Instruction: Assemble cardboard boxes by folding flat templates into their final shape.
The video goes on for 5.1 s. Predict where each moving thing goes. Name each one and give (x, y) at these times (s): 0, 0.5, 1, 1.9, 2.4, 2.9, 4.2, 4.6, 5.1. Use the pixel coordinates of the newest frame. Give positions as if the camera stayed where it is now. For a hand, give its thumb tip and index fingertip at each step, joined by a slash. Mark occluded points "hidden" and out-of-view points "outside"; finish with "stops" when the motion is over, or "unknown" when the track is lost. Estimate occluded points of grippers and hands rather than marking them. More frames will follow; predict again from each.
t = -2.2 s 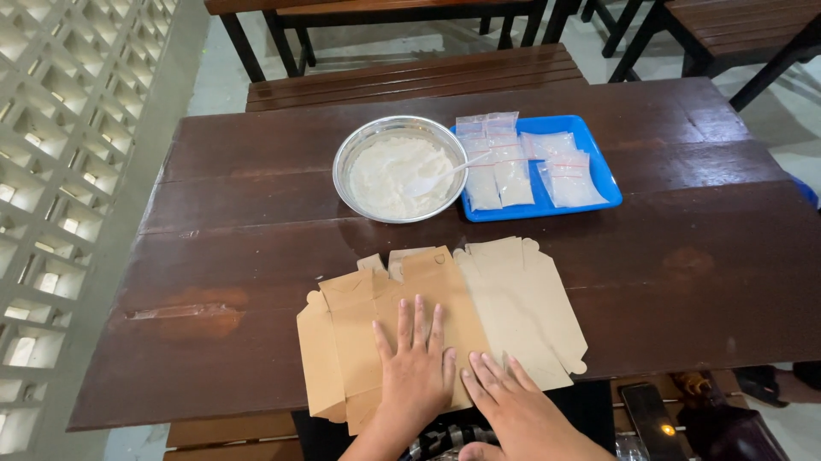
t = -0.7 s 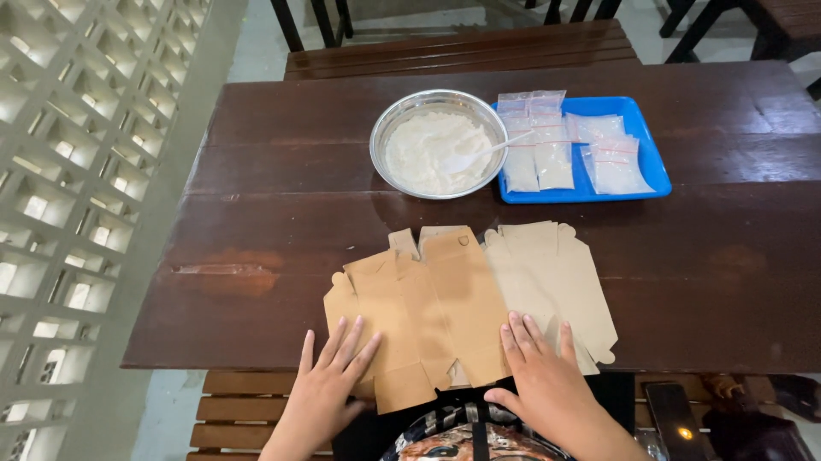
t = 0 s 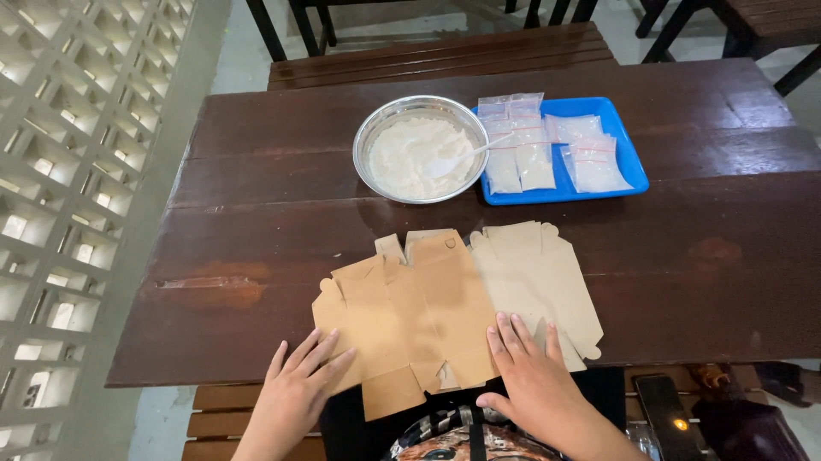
brown cardboard box template: (408, 323) (399, 317) (462, 290) (572, 295) (507, 299) (500, 309) (453, 320) stops
left hand: (324, 381)/(351, 354) (312, 354)/(338, 352) (481, 328)/(474, 302) (480, 329)/(475, 299) (400, 317)/(396, 279) (401, 285)/(389, 238) (477, 253)/(470, 223) (475, 254)/(479, 235) (479, 252)/(477, 240)
right hand: (475, 399)/(490, 327) (474, 399)/(485, 327) (469, 404)/(464, 341) (651, 301)/(648, 291) (587, 322)/(590, 300) (591, 304)/(593, 278) (504, 247)/(503, 241) (504, 246)/(502, 240) (507, 249)/(510, 248)

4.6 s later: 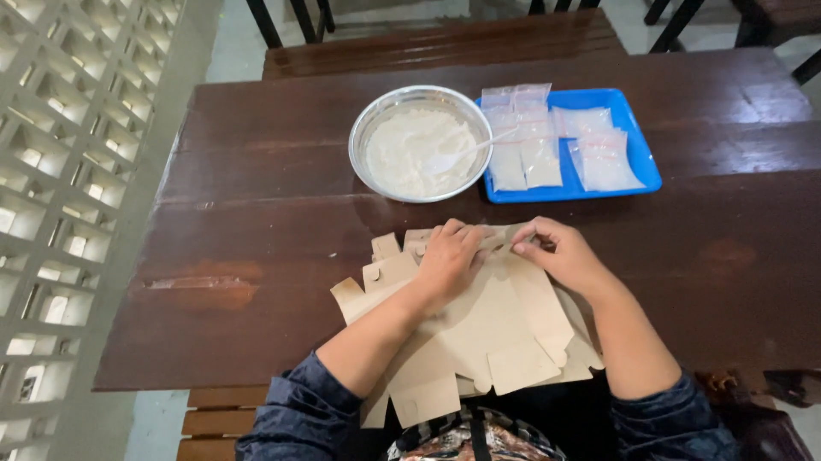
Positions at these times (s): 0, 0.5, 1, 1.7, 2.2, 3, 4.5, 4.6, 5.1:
left hand: (484, 256)/(488, 236) (488, 254)/(487, 241) (483, 261)/(487, 254) (481, 257)/(484, 255) (488, 271)/(488, 261) (482, 261)/(482, 261) (454, 264)/(454, 253) (453, 261)/(455, 251) (455, 265)/(468, 257)
right hand: (515, 248)/(513, 241) (518, 252)/(522, 250) (506, 251)/(497, 241) (508, 255)/(490, 246) (503, 252)/(492, 245) (509, 259)/(498, 253) (510, 236)/(506, 237) (510, 237)/(502, 237) (496, 249)/(488, 250)

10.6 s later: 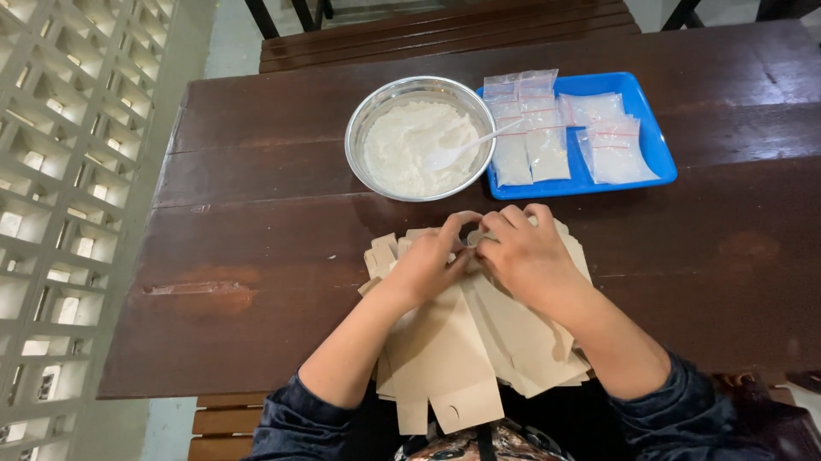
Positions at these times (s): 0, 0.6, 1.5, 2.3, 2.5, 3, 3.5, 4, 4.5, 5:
brown cardboard box template: (475, 323) (471, 317) (476, 315) (470, 321) (466, 319) (470, 318) (466, 291) (467, 277) (487, 290) (509, 265)
left hand: (473, 253)/(479, 216) (465, 248)/(473, 213) (469, 251)/(465, 251) (462, 265)/(461, 258) (464, 260)/(460, 258) (471, 257)/(469, 253) (449, 232)/(447, 211) (422, 219)/(420, 192) (429, 227)/(420, 179) (429, 236)/(414, 181)
right hand: (484, 256)/(495, 253) (479, 248)/(491, 250) (482, 244)/(492, 241) (475, 256)/(470, 240) (487, 259)/(480, 235) (486, 242)/(494, 250) (511, 256)/(499, 209) (529, 251)/(523, 192) (541, 218)/(542, 193) (557, 207)/(555, 190)

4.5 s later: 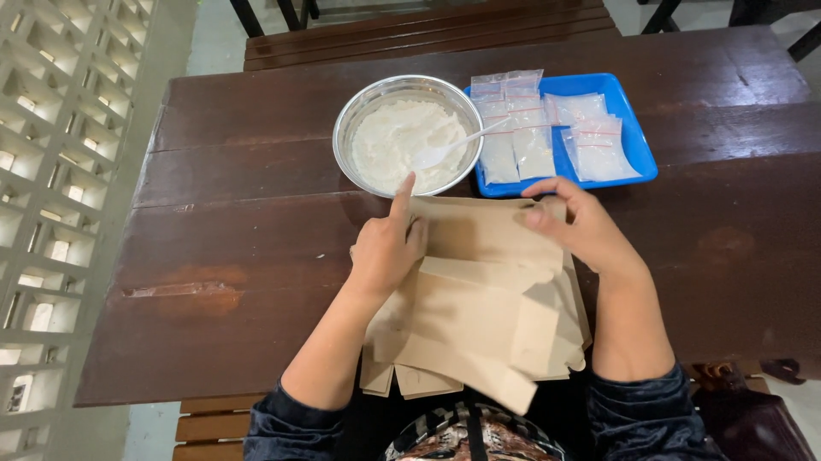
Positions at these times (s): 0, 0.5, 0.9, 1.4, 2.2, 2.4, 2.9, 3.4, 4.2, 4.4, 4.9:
brown cardboard box template: (475, 288) (496, 263) (528, 293) (508, 284) (499, 268) (503, 266) (498, 271) (484, 284) stops
left hand: (417, 226)/(408, 178) (418, 235)/(401, 181) (457, 257)/(441, 233) (451, 233)/(451, 194) (480, 257)/(448, 231) (466, 244)/(441, 235) (430, 241)/(434, 189) (426, 247)/(433, 235) (442, 253)/(453, 244) (441, 250)/(447, 246) (443, 249)/(453, 245)
right hand: (527, 216)/(528, 192) (543, 205)/(540, 189) (537, 218)/(526, 220) (547, 201)/(525, 178) (501, 203)/(520, 171) (502, 199)/(516, 200) (483, 215)/(486, 217) (475, 231)/(469, 230) (474, 227)/(479, 227) (469, 234)/(469, 241) (475, 237)/(466, 246)

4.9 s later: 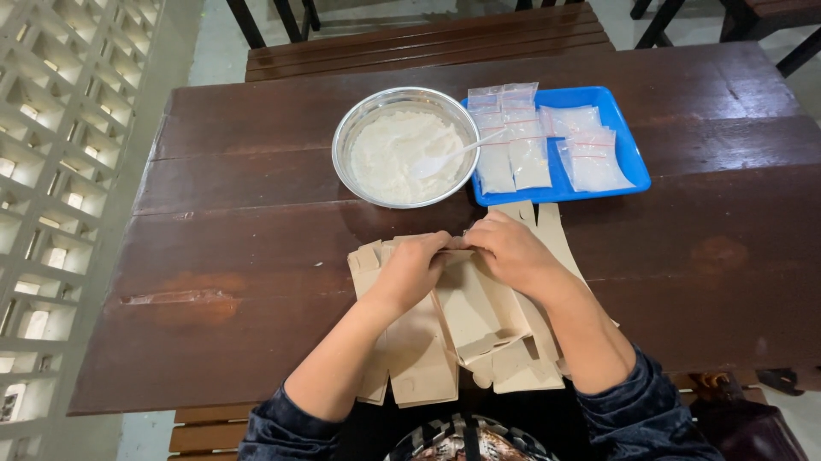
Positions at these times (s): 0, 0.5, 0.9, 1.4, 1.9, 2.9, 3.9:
left hand: (446, 255)/(455, 251) (443, 255)/(453, 247) (443, 256)/(455, 247) (446, 252)/(449, 242) (460, 269)/(454, 253) (448, 266)/(445, 255) (458, 239)/(450, 224)
right hand: (477, 243)/(468, 252) (471, 247)/(463, 247) (474, 246)/(465, 246) (470, 248)/(462, 244) (470, 246)/(463, 247) (469, 249)/(468, 249) (478, 227)/(486, 231)

